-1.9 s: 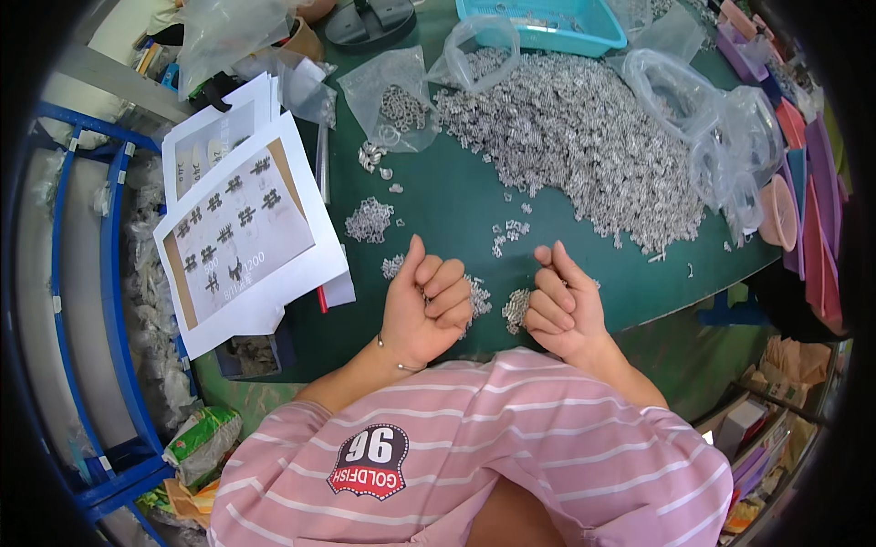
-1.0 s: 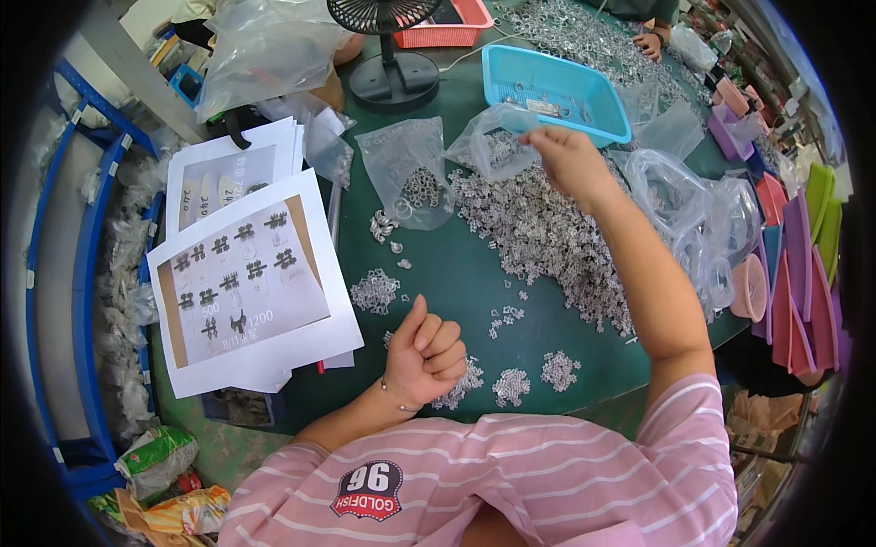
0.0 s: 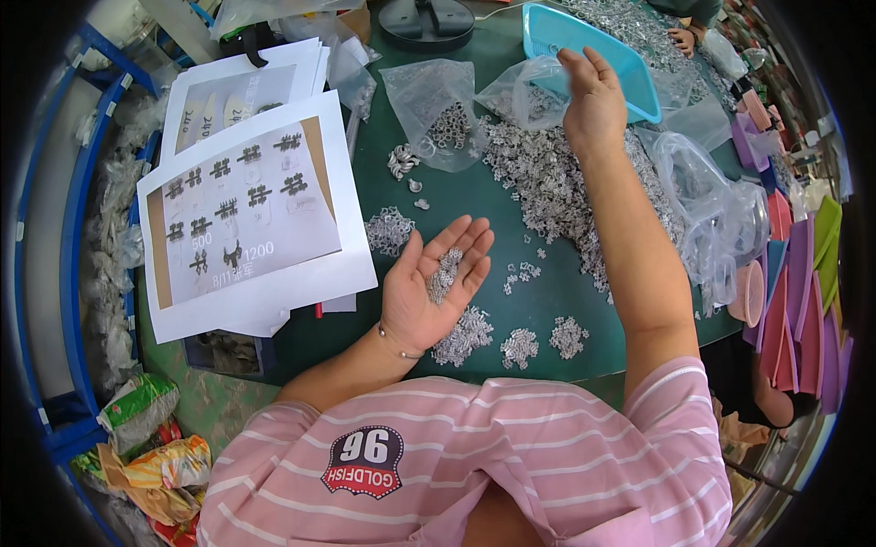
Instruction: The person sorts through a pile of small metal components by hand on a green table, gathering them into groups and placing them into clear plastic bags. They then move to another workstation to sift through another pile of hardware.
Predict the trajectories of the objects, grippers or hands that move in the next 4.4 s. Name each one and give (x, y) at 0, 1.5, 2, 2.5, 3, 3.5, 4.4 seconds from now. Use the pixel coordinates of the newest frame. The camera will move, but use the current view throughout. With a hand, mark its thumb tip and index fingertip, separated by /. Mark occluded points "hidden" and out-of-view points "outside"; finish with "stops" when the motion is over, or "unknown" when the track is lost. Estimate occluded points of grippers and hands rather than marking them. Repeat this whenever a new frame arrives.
left hand: (417, 233)/(465, 219) (469, 220)/(485, 197) (457, 228)/(474, 211) (415, 269)/(501, 281) outside outside (517, 269)/(536, 296)
right hand: (584, 62)/(586, 47) (596, 212)/(582, 226) (700, 170)/(696, 156) (670, 220)/(675, 205) (611, 324)/(609, 315) (550, 338)/(547, 319) (547, 333)/(560, 340)

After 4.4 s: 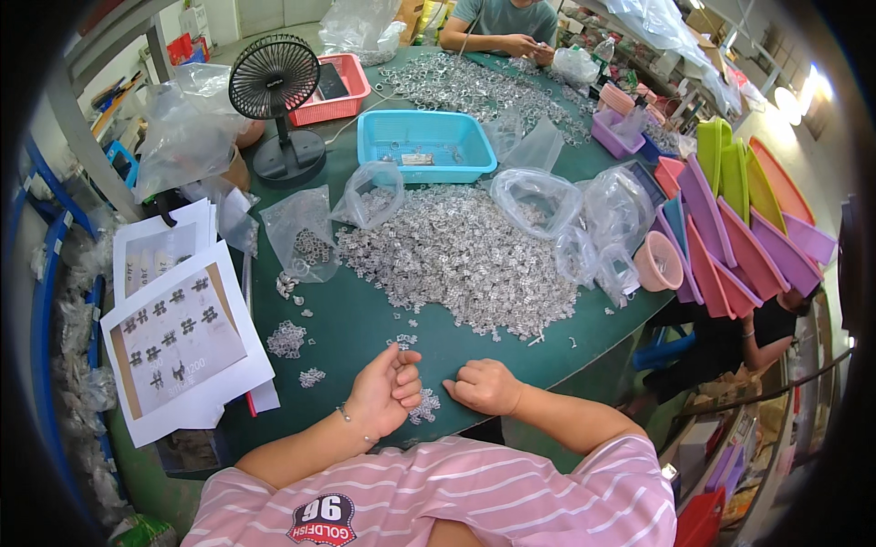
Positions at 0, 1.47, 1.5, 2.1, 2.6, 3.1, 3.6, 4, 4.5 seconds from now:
bunch of small silver metal pieces: hidden hidden hidden (395, 354) (384, 363) (399, 369) (401, 371) (418, 373) (410, 364)
left hand: (394, 344)/(415, 360) (390, 327)/(410, 323) (390, 327)/(410, 323) (379, 330)/(406, 316) (383, 333)/(400, 332) (397, 340)/(403, 347) (397, 345)/(407, 348) (413, 351)/(433, 348) (401, 340)/(427, 333)
right hand: (453, 388)/(466, 391) (370, 335)/(378, 334) (370, 333)/(377, 334) (435, 293)/(413, 301) (407, 323)/(391, 314) (484, 393)/(496, 365) (485, 374)/(483, 365) (475, 355)/(474, 354) (480, 385)/(477, 381)

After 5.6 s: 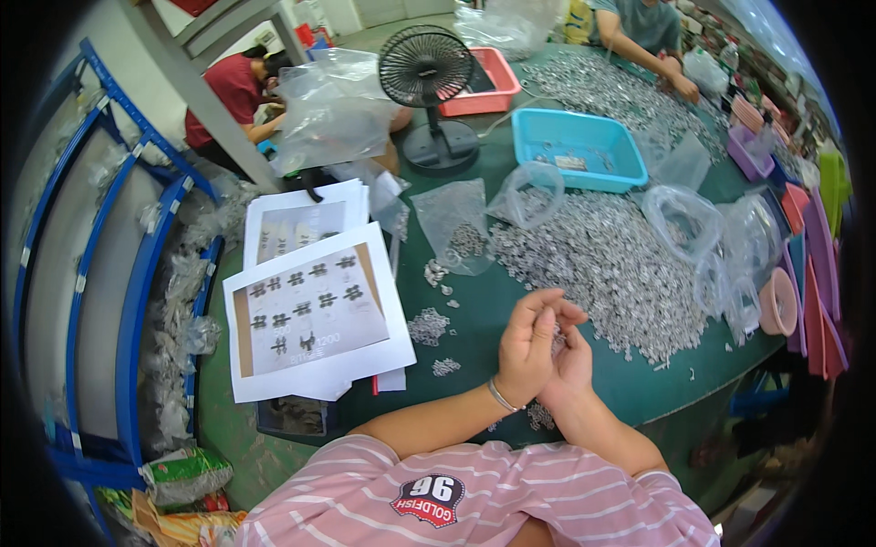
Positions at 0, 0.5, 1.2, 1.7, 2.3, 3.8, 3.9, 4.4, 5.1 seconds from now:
bunch of small silver metal pieces: (557, 342) (544, 334) hidden hidden hidden (555, 336) (549, 335) (538, 336) (542, 326)
left hand: (549, 312)/(559, 292) (509, 285)/(517, 259) (567, 321)/(571, 295) (598, 317)/(604, 287) (558, 281)/(568, 281) (557, 301)/(565, 307) (555, 303)/(563, 307) (545, 307)/(558, 312) (536, 298)/(549, 290)
right hand: (566, 317)/(554, 307) (565, 312)/(541, 300) (574, 311)/(542, 302) (589, 290)/(556, 292) (602, 269)/(587, 298) (558, 296)/(550, 313) (553, 299)/(546, 314) (541, 304)/(537, 313) (584, 276)/(568, 260)

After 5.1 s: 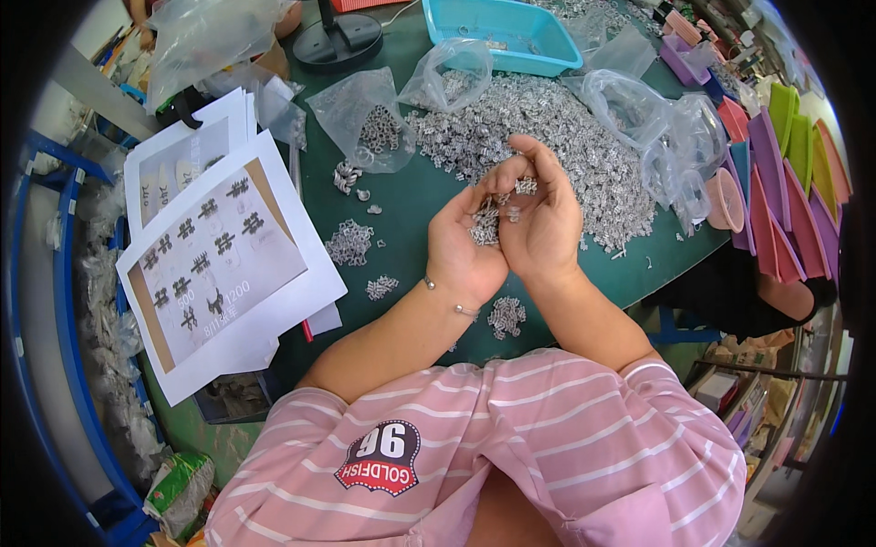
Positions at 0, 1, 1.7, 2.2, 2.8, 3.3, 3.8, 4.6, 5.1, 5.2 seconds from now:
bunch of small silver metal pieces: (489, 222) (483, 249) (498, 246) (506, 247) (567, 229) hidden hidden hidden (706, 201) (705, 200)
left hand: (474, 190)/(489, 179) (481, 195)/(488, 179) (523, 210)/(533, 194) (520, 221)/(525, 189) (401, 227)/(414, 204) (403, 234)/(416, 213) stops
right hand: (535, 158)/(513, 140) (496, 206)/(471, 196) (510, 212)/(491, 204) (512, 211)/(494, 205) (591, 198)/(569, 169) (602, 228)/(596, 228) (695, 229)/(684, 215) (675, 218)/(678, 204) (725, 190)/(723, 180) (724, 191)/(724, 180)

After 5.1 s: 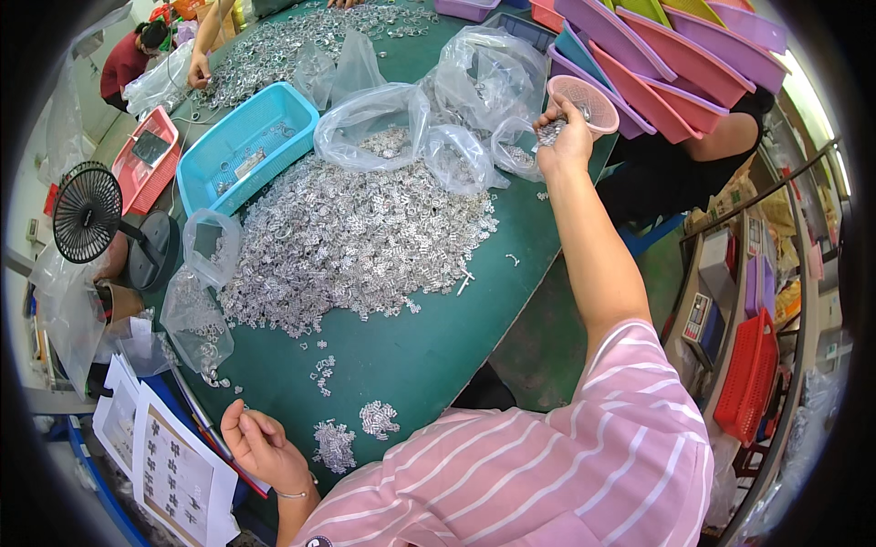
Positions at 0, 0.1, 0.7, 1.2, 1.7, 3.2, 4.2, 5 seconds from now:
right hand: (564, 104)/(556, 94) (565, 104)/(558, 92) (547, 112)/(556, 93) (557, 111)/(557, 94) (504, 104)/(497, 103) (315, 456)/(303, 432) (316, 433)/(282, 433) (417, 431)/(385, 398)

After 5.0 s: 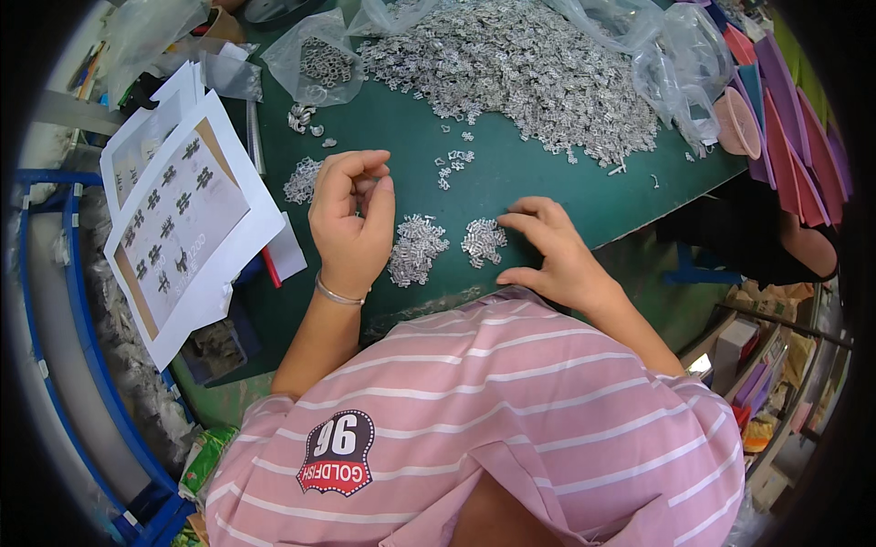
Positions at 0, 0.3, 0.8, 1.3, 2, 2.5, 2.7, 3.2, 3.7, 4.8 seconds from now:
left hand: (381, 180)/(377, 155) (357, 206)/(352, 183) (362, 211)/(360, 192) (369, 212)/(369, 193) (433, 191)/(425, 173) (421, 185)/(420, 175) (426, 186)/(424, 178) (425, 192)/(420, 189) (432, 183)/(429, 179) (434, 176)/(428, 174)
right hand: (510, 278)/(506, 223) (472, 261)/(465, 241) (494, 200)/(489, 188) (455, 165)/(454, 158) (439, 177)/(440, 170) (473, 174)/(465, 163) (477, 173)/(474, 162) (482, 166)/(478, 156) (485, 158)/(483, 149) (455, 166)/(455, 164)

